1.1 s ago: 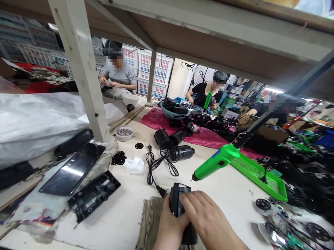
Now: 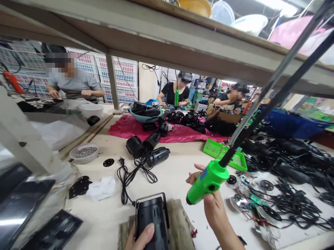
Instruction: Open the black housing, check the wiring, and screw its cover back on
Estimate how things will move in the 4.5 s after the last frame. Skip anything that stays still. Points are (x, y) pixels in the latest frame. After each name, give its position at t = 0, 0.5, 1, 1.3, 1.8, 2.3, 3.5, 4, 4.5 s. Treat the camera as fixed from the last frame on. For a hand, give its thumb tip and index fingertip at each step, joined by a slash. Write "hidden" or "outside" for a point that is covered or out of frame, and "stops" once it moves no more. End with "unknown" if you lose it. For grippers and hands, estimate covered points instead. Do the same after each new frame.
black housing with wiring and cord: hidden hidden (159, 229) (159, 228) (160, 236) (159, 232) (159, 231) (156, 229) (158, 240)
black curved housing cover: hidden hidden (159, 226) (159, 224) (158, 230) (158, 227) (159, 229) (156, 226) (158, 236)
green electric screwdriver: (207, 183) (232, 198) (236, 215) (214, 215) (224, 222) (220, 210) (245, 247) hidden hidden
right hand: (214, 191)/(196, 166) (251, 224)/(199, 179) (220, 208)/(197, 204) (200, 203)/(186, 195) (228, 248)/(174, 197) (232, 246)/(177, 194) (234, 223)/(213, 228) unknown

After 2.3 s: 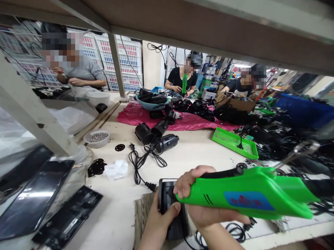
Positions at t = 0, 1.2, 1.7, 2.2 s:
black curved housing cover: (171, 206) (172, 208) (170, 204) (172, 213)
green electric screwdriver: (244, 194) (268, 227) hidden hidden
left hand: (176, 202)/(166, 188) (175, 197)/(165, 187) (174, 197)/(165, 186) (172, 225)/(165, 192)
right hand: (269, 228)/(197, 177) (261, 206)/(236, 210) unknown

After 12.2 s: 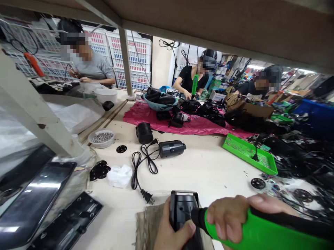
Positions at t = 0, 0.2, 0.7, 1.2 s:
black housing with wiring and cord: (185, 222) (185, 223) (185, 226) (179, 219)
black curved housing cover: (185, 219) (185, 220) (183, 221) (179, 216)
green electric screwdriver: (271, 231) (258, 225) (285, 247) outside
left hand: (188, 220)/(174, 198) (191, 224)/(174, 196) (191, 221)/(178, 197) (178, 206)/(169, 196)
right hand: (249, 196)/(229, 235) (250, 209)/(226, 200) unknown

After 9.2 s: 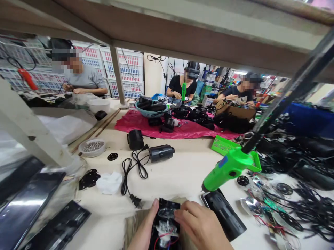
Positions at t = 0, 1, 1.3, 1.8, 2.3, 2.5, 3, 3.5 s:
black housing with wiring and cord: (167, 226) (166, 232) (166, 233) (164, 227) (159, 222) (158, 220) (163, 222) (162, 219)
right hand: (180, 218)/(177, 219) (180, 201)/(177, 204) (178, 202)/(175, 205) (195, 215)/(190, 207) (199, 213)/(193, 208) (197, 213)/(191, 208) (195, 216)/(189, 210) (193, 216)/(188, 212)

